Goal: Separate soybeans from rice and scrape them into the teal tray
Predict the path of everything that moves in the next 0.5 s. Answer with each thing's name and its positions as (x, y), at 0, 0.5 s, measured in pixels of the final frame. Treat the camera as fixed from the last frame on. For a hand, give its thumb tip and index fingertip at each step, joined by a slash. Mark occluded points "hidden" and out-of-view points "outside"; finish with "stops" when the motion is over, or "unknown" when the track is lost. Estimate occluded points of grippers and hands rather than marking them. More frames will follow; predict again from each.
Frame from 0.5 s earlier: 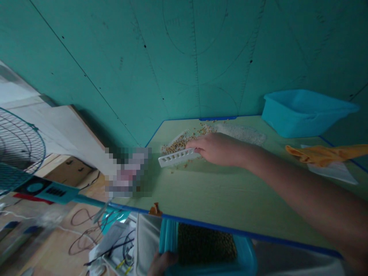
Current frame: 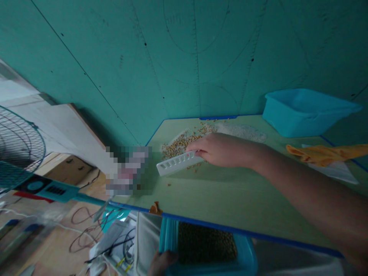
white slotted plastic scraper: (184, 162) (177, 175)
right hand: (198, 156)/(188, 158) (195, 163)/(188, 171)

